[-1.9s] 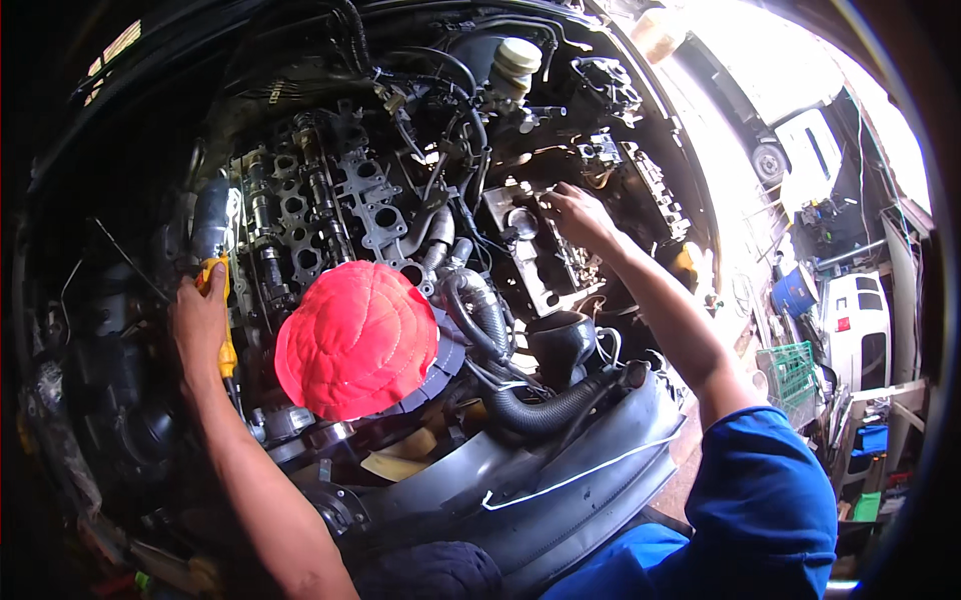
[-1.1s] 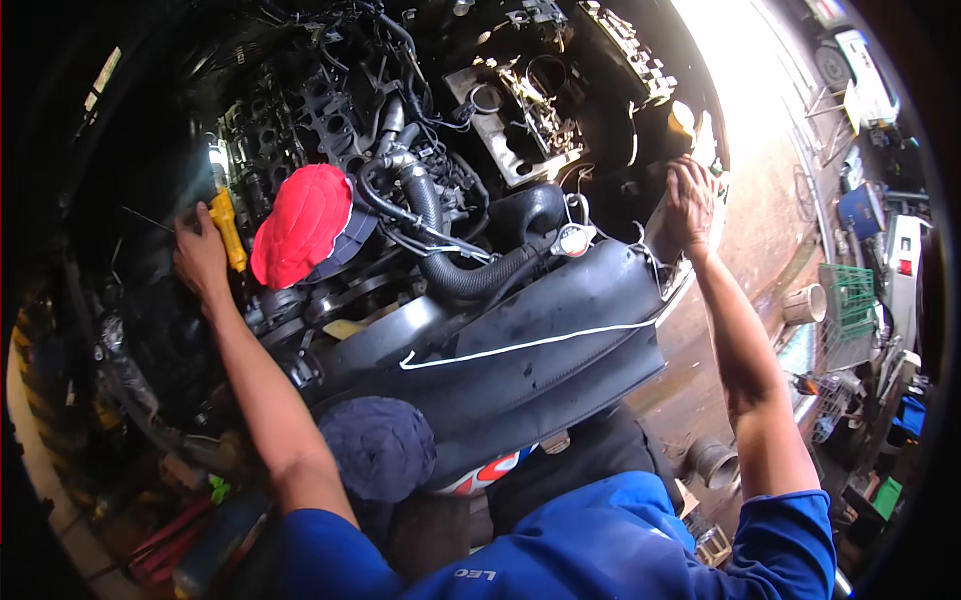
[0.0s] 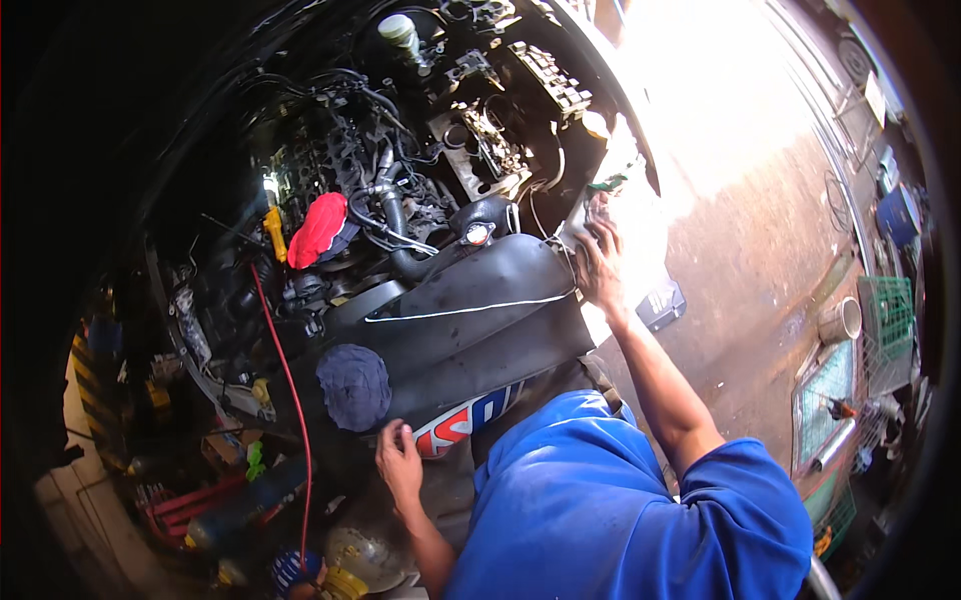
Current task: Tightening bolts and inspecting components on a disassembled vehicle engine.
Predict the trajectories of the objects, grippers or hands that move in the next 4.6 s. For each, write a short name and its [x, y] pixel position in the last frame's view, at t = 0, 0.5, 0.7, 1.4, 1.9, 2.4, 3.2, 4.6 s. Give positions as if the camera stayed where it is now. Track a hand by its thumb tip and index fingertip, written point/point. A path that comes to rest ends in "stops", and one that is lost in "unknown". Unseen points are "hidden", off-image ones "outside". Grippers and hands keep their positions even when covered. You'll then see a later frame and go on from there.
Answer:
thin metal feeler gauge strip: hidden hidden hidden [476, 143] [473, 147] [439, 283] [415, 376] [319, 449]
left hand: [404, 427]/[399, 422] [450, 451]/[444, 451] [446, 428]/[443, 428] [486, 153]/[467, 151] [475, 174]/[474, 181] [436, 336]/[435, 331] [420, 440]/[416, 423] [353, 428]/[363, 428]
right hand: [579, 251]/[577, 236] [590, 171]/[594, 156] [584, 167]/[588, 150] [585, 177]/[591, 164] [584, 178]/[591, 166] [518, 219]/[517, 189] [410, 313]/[416, 306] [395, 420]/[374, 395]

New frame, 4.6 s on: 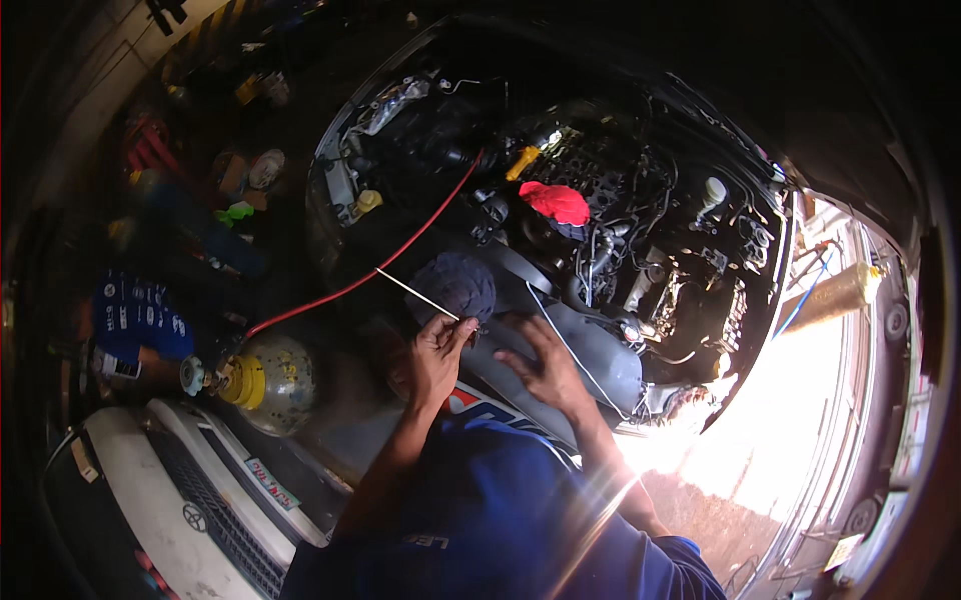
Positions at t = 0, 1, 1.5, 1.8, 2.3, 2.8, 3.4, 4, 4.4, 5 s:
thin metal feeler gauge strip: [420, 295] [526, 337] [575, 237] [593, 197] [612, 152] [603, 139] stops
left hand: [469, 320]/[470, 329] [516, 331]/[524, 330] [522, 266]/[526, 279] [528, 182]/[523, 181] [535, 169]/[526, 148] [533, 159]/[523, 147] [578, 193]/[570, 188] [537, 164]/[530, 143] [530, 155]/[530, 145] [533, 159]/[530, 151]
right hand: [502, 353]/[510, 325] [533, 342]/[527, 327] [618, 281]/[604, 287] [640, 243]/[634, 245] [632, 165]/[627, 152] [604, 131]/[609, 132] [609, 134]/[621, 134] [598, 136]/[609, 138] stops

